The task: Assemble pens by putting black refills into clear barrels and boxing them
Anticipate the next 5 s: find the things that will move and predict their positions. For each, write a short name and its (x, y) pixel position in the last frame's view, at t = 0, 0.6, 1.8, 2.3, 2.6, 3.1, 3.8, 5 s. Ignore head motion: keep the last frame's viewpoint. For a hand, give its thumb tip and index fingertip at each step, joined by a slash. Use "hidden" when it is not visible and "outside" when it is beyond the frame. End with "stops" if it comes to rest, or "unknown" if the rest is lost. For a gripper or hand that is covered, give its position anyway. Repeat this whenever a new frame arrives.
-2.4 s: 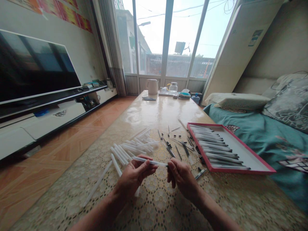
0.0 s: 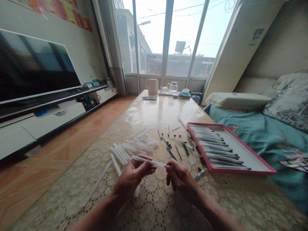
clear pen with black refill: (150, 162) (150, 167) (162, 164) (159, 165) (159, 167) (159, 166) (157, 169) (187, 143)
left hand: (151, 161)/(150, 160) (157, 169)/(157, 166) (145, 161)/(147, 158) (146, 157)/(144, 165) (151, 160)/(148, 170) (146, 155)/(145, 165) (149, 160)/(148, 173) (147, 159)/(150, 159)
right hand: (166, 167)/(167, 175) (161, 175)/(158, 172) (172, 170)/(170, 173) (171, 171)/(169, 173) (168, 174)/(166, 176) (170, 173)/(169, 177) (165, 173)/(168, 179) (191, 150)/(185, 148)

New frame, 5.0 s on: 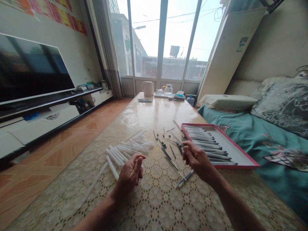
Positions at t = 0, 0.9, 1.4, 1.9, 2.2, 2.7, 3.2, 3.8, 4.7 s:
clear pen with black refill: (180, 142) (197, 133) hidden hidden hidden hidden hidden hidden hidden
clear pen barrel: hidden hidden hidden (145, 151) (148, 165) (137, 164) (137, 158) (142, 160) (137, 156)
black pen refill: hidden hidden hidden hidden hidden (166, 154) (164, 157) (152, 165) hidden
left hand: (142, 159)/(145, 159) (141, 156)/(142, 158) (125, 149)/(126, 151) (134, 154)/(135, 155) (145, 170)/(149, 164) (143, 161)/(143, 163) (138, 154)/(136, 157) (143, 158)/(141, 161) (136, 158)/(136, 155)
right hand: (184, 148)/(179, 147) (207, 137)/(202, 136) (158, 149)/(153, 147) (158, 151)/(155, 151) (161, 164)/(157, 164) (169, 158)/(169, 158) (169, 157)/(168, 159) (158, 167)/(155, 166) (192, 161)/(187, 161)

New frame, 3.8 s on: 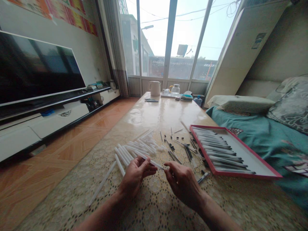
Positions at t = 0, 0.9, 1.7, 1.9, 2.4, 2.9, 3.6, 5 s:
clear pen barrel: (151, 161) (146, 156) (150, 160) stops
left hand: (152, 159)/(150, 162) (144, 158)/(144, 155) (151, 161)/(150, 157) (151, 161)/(150, 158) (153, 162)/(151, 159) stops
right hand: (167, 169)/(163, 168) (202, 165)/(197, 164) (170, 164)/(167, 164) (168, 167)/(169, 166) (167, 167)/(168, 167) (170, 161)/(169, 173) (167, 166)/(167, 169) (167, 166)/(167, 171)

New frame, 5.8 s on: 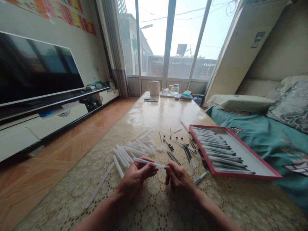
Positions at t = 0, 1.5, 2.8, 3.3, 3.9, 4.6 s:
clear pen barrel: (150, 163) (174, 160) (161, 169) (159, 169) (160, 172) (178, 151)
clear pen cap: hidden hidden (148, 163) (150, 165) (152, 169) hidden
left hand: (153, 164)/(151, 163) (159, 150)/(164, 154) (149, 160)/(147, 161) (151, 162)/(149, 165) (153, 164)/(150, 168) (151, 159)/(149, 156)
right hand: (166, 167)/(168, 177) (177, 157)/(173, 158) (168, 173)/(170, 178) (165, 172)/(167, 176) (166, 174)/(168, 182) (183, 156)/(178, 153)

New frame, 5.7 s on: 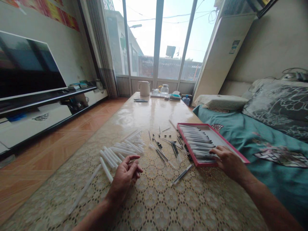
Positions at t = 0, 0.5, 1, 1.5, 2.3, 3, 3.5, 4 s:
clear pen barrel: hidden (127, 165) (127, 165) (129, 167) (130, 157) (134, 159) (144, 163) (139, 163)
black pen refill: hidden hidden (158, 145) (165, 151) (154, 163) (151, 166) (150, 165) hidden
left hand: (141, 161)/(140, 158) (124, 154)/(122, 153) (126, 154)/(125, 154) (126, 167)/(133, 164) (135, 157)/(135, 153) (135, 162)/(139, 157) (144, 168)/(147, 161) (143, 164)/(145, 165)
right hand: (214, 155)/(209, 154) (174, 154)/(172, 158) (160, 148)/(161, 149) (168, 153)/(168, 156) (162, 167)/(161, 170) (160, 170)/(159, 172) (155, 170)/(156, 173) (154, 171)/(154, 175)

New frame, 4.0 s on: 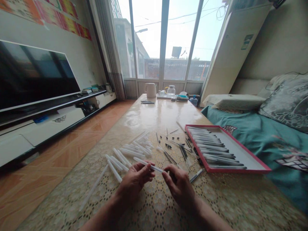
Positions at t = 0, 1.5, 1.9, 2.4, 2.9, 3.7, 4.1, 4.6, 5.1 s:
clear pen barrel: (149, 165) (142, 163) (143, 162) (145, 162) stops
black pen end plug: hidden (169, 146) (168, 158) (164, 164) (163, 164) (163, 167) stops
left hand: (153, 166)/(154, 166) (145, 161)/(145, 162) (145, 161)/(145, 160) (147, 161)/(147, 161) (149, 162)/(148, 161) (149, 163)/(149, 163) (150, 163)/(149, 163) (149, 161)/(148, 164) (150, 164)/(149, 164)
right hand: (163, 174)/(164, 178) (172, 147)/(169, 147) (168, 158)/(168, 158) (163, 167)/(163, 165) (162, 167)/(163, 166) (164, 166)/(164, 177) (163, 166)/(162, 175) (162, 171)/(161, 175) (163, 167)/(164, 177)

